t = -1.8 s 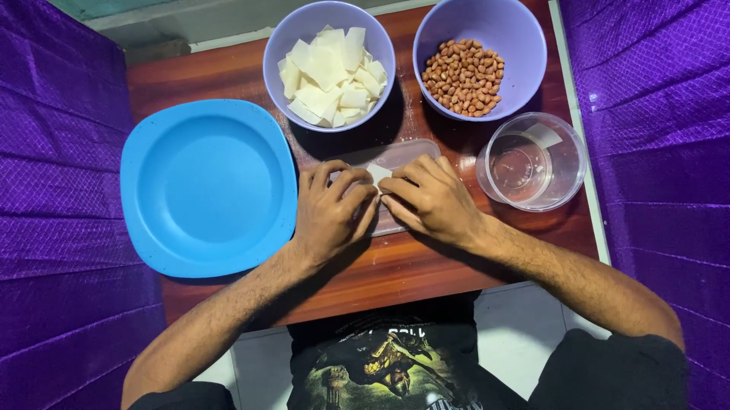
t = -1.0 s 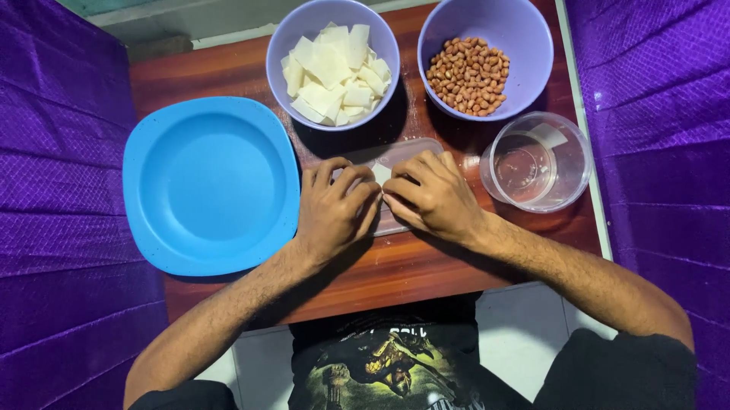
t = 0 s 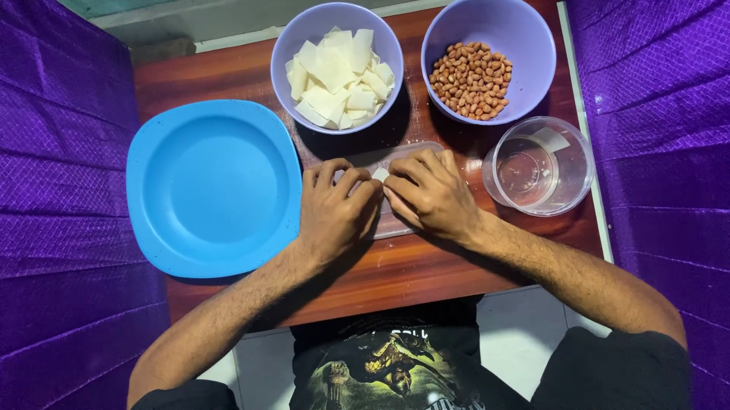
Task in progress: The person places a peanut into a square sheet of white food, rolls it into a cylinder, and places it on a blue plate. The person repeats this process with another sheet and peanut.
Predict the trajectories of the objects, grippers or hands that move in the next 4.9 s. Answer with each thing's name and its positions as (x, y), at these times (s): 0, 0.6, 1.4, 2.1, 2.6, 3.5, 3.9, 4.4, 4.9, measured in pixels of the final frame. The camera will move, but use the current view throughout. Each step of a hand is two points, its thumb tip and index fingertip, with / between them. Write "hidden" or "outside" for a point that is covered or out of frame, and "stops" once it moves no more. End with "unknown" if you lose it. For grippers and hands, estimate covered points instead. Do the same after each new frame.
white square food sheet: (381, 175) (381, 176) (368, 171) (344, 161) (348, 154) (372, 155) (375, 155) (380, 172) (368, 183)
left hand: (377, 189)/(377, 189) (378, 186)/(377, 187) (379, 188)/(381, 180) (356, 185)/(362, 157) (347, 162)/(362, 160) (372, 163)/(385, 159) (376, 163)/(389, 164) (379, 178)/(384, 174) (366, 184)/(374, 181)
right hand: (387, 187)/(388, 184) (386, 187)/(388, 183) (386, 185)/(387, 179) (368, 179)/(370, 151) (421, 168)/(450, 117) (478, 223)/(518, 172) (510, 167)/(548, 144) (435, 234)/(442, 218) (409, 217)/(409, 201)

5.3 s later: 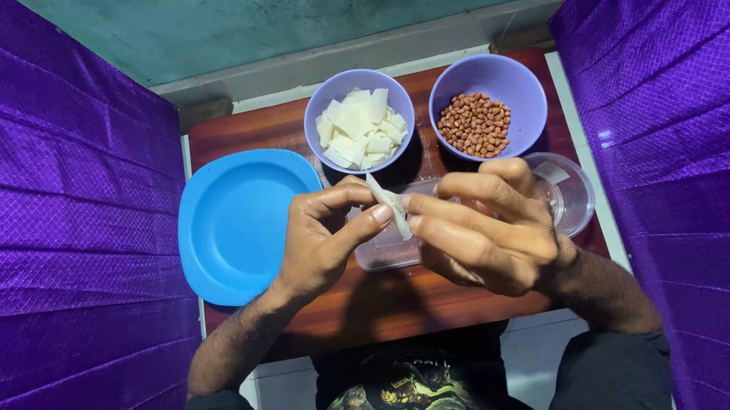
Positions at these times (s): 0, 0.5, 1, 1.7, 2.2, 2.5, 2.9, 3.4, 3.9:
white square food sheet: (390, 206) (389, 203) (387, 185) (384, 180) (363, 174) (363, 171) (351, 177) (351, 185) (360, 181)
left hand: (387, 211)/(394, 208) (387, 209)/(390, 213) (391, 195)/(384, 185) (388, 192)/(382, 185) (376, 188)/(359, 181) (378, 184)/(364, 169) (351, 185)/(361, 185) (349, 189)/(361, 190) (362, 198)/(357, 139)
right hand: (420, 235)/(419, 219) (437, 192)/(438, 178) (394, 187)/(399, 178) (398, 189)/(395, 181) (406, 198)/(376, 172) (406, 193)/(377, 166) (404, 188)/(398, 159) (399, 193)/(395, 163) (417, 224)/(413, 213)

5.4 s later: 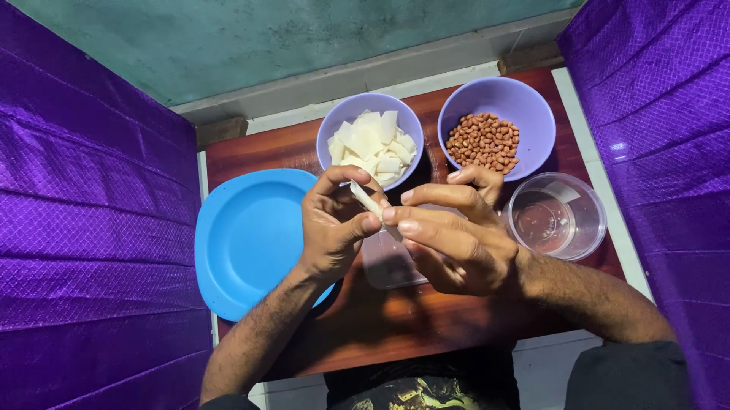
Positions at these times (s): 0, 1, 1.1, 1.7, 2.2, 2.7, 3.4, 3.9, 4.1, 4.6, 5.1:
white square food sheet: (374, 207) (379, 207) (381, 208) (382, 196) (375, 194) (385, 204) (385, 206) (394, 214) (396, 214) (389, 210) (387, 210)
left hand: (379, 221)/(365, 182) (383, 218)/(368, 178) (386, 217)/(368, 178) (382, 203)/(364, 175) (379, 203)/(361, 176) (386, 213)/(371, 182) (392, 218)/(374, 190) (397, 226)/(385, 204) (398, 224)/(392, 208) (393, 216)/(389, 205) (395, 221)/(381, 192)
right hand: (416, 236)/(411, 230) (415, 237)/(410, 227) (409, 239)/(412, 226) (416, 219)/(411, 203) (413, 247)/(401, 229) (402, 224)/(424, 220) (406, 225)/(421, 225) (403, 217)/(426, 205) (403, 218)/(427, 203) (401, 215)/(421, 204) (400, 214)/(416, 199)

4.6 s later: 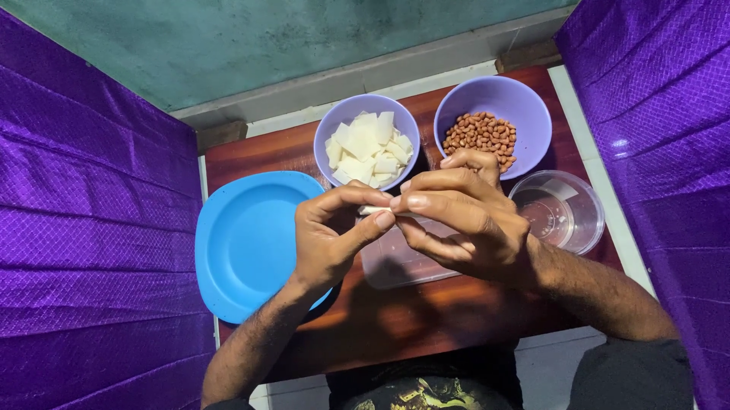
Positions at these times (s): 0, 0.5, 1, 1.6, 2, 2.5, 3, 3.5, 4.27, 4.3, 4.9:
white square food sheet: (386, 211) (384, 211) (395, 213) (397, 217) (396, 212) (391, 220) (392, 221) (400, 218) (394, 221) (394, 221) (381, 218)
left hand: (390, 217)/(386, 206) (392, 222)/(378, 193) (379, 217)/(369, 211) (382, 218)/(382, 218) (384, 228)/(364, 238) (382, 226)/(340, 226) (380, 226)/(370, 235) (385, 229)/(373, 234) (384, 222)/(385, 217) (384, 222)/(385, 217) (375, 222)/(369, 214)
right hand: (398, 216)/(418, 204) (398, 215)/(413, 199) (402, 219)/(421, 161) (397, 226)/(410, 167) (414, 206)/(416, 150) (408, 211)/(401, 166) (404, 210)/(399, 177) (403, 232)/(402, 188) (405, 235)/(400, 175) (405, 235)/(400, 176) (418, 228)/(432, 183)

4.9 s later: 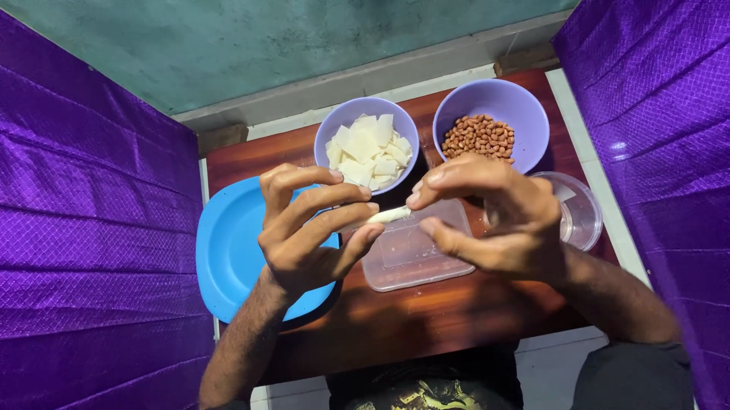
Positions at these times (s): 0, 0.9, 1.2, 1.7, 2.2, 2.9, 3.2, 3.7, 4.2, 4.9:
white square food sheet: (384, 216) (389, 228) (388, 230) (388, 231) (386, 228) (389, 229) (395, 226) (392, 224) (400, 216) (398, 221)
left hand: (378, 221)/(372, 212) (389, 227)/(392, 234) (379, 224)/(393, 237) (394, 235)/(394, 236) (394, 234)/(397, 232) (372, 243)/(399, 232) (388, 250)/(396, 226) (403, 231)/(396, 215) (409, 232)/(390, 209) (388, 232)/(383, 224)
right hand: (421, 226)/(435, 181) (409, 265)/(403, 267) (402, 255)/(393, 269) (408, 258)/(399, 262) (413, 240)/(414, 244) (406, 227)/(406, 226) (405, 225)/(442, 192) (405, 224)/(400, 162) (404, 224)/(399, 160) (395, 226)/(388, 177)

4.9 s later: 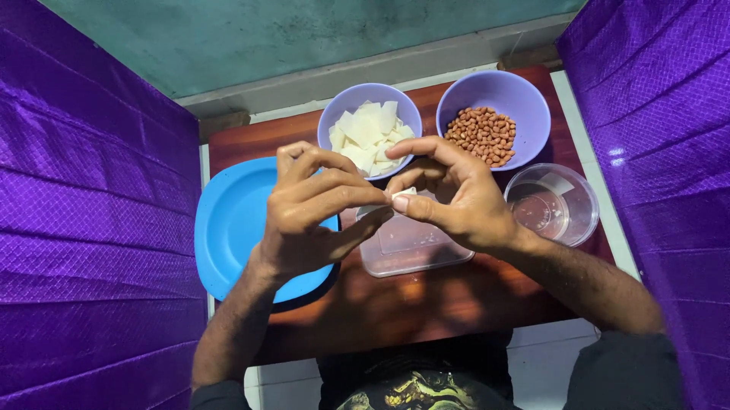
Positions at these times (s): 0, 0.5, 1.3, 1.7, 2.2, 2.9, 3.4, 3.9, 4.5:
white square food sheet: (398, 198) (346, 234) (239, 206) (230, 205) (231, 204) (229, 202) (230, 202) (230, 201) (223, 208)
left hand: (388, 206)/(383, 198) (327, 210)/(313, 204) (229, 224)/(220, 217) (234, 218)/(222, 212) (236, 214)/(224, 215) (232, 208)/(224, 205) (236, 204)/(230, 198) (243, 198)/(229, 194) (326, 166)/(314, 148)
right hand: (395, 203)/(391, 157) (359, 236)/(349, 212) (257, 201)/(251, 194) (250, 195)/(233, 187) (251, 194)/(248, 187) (251, 193)/(247, 190) (248, 188)/(243, 185) (302, 104)/(309, 99) (362, 128)/(361, 127)

